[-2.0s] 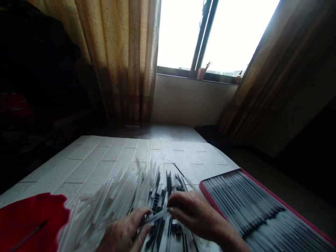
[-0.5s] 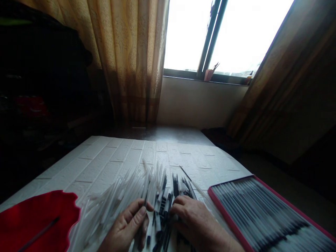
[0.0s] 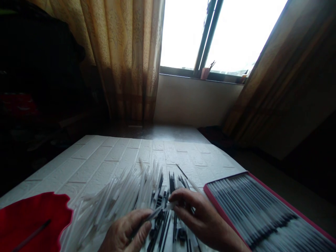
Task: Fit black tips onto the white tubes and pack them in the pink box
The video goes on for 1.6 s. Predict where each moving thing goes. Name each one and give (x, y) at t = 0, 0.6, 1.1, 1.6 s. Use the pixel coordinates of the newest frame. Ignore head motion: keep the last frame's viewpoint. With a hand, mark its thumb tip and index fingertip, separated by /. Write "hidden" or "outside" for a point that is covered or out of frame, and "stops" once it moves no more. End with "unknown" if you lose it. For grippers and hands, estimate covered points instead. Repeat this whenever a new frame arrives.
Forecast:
translucent white pen tube: (146, 221) (156, 223) stops
clear pen cap: (171, 206) (169, 214) (167, 218) (163, 219)
right hand: (174, 207)/(169, 204) (169, 217)/(164, 218) (167, 216)/(169, 234) (162, 217)/(168, 234)

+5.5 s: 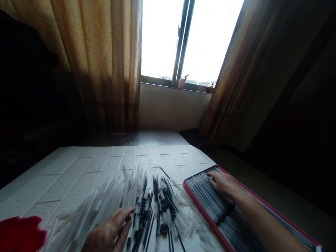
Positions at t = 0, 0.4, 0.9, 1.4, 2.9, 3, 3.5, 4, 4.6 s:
thin black ink refill: hidden hidden hidden hidden hidden hidden hidden (177, 181) (167, 184)
right hand: (210, 180)/(207, 176) (197, 178)/(195, 177) (160, 185)/(157, 186) (165, 184)/(162, 186) (159, 220)/(158, 225) (158, 219)/(160, 227) (168, 184)/(163, 182) (188, 178)/(191, 168) (181, 180)/(182, 172)

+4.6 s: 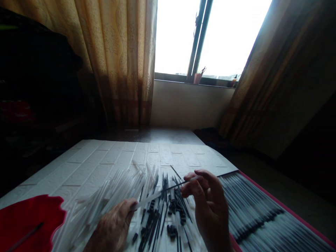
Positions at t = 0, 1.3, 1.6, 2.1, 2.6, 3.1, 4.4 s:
translucent white pen tube: (145, 201) (146, 187) (145, 188) (144, 190) (153, 251) outside (142, 244)
left hand: (132, 214)/(142, 203) (137, 194)/(144, 186) (137, 194)/(145, 187) (144, 196)/(145, 185) outside/(151, 251) outside outside
right hand: (193, 183)/(194, 175) (158, 180)/(151, 183) (157, 181)/(150, 184) (154, 183)/(147, 184) (167, 232)/(161, 230) outside (169, 237)/(155, 234)

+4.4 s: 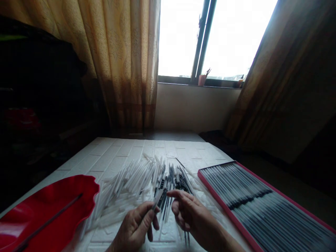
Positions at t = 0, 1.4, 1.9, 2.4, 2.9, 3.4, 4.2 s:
translucent white pen tube: (156, 202) (147, 203) (155, 205) (161, 210) stops
left hand: (154, 212)/(158, 214) (149, 201)/(151, 204) (156, 210)/(159, 212) (157, 216)/(164, 213) (156, 218)/(164, 214) (157, 218)/(165, 216) (158, 219)/(165, 218)
right hand: (176, 192)/(165, 195) (185, 201)/(183, 205) (181, 203)/(178, 206) (178, 201)/(174, 200) (177, 204)/(172, 204) (175, 205)/(172, 208) (175, 206)/(173, 207)

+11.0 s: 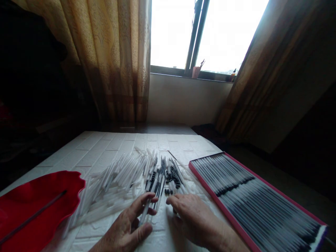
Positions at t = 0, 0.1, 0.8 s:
translucent white pen tube: (146, 209) (145, 206) (155, 197)
left hand: (148, 225)/(153, 196) (147, 215)/(153, 199) (144, 207)/(150, 199)
right hand: (178, 217)/(172, 214) (178, 214)/(174, 215) (176, 190)/(169, 188)

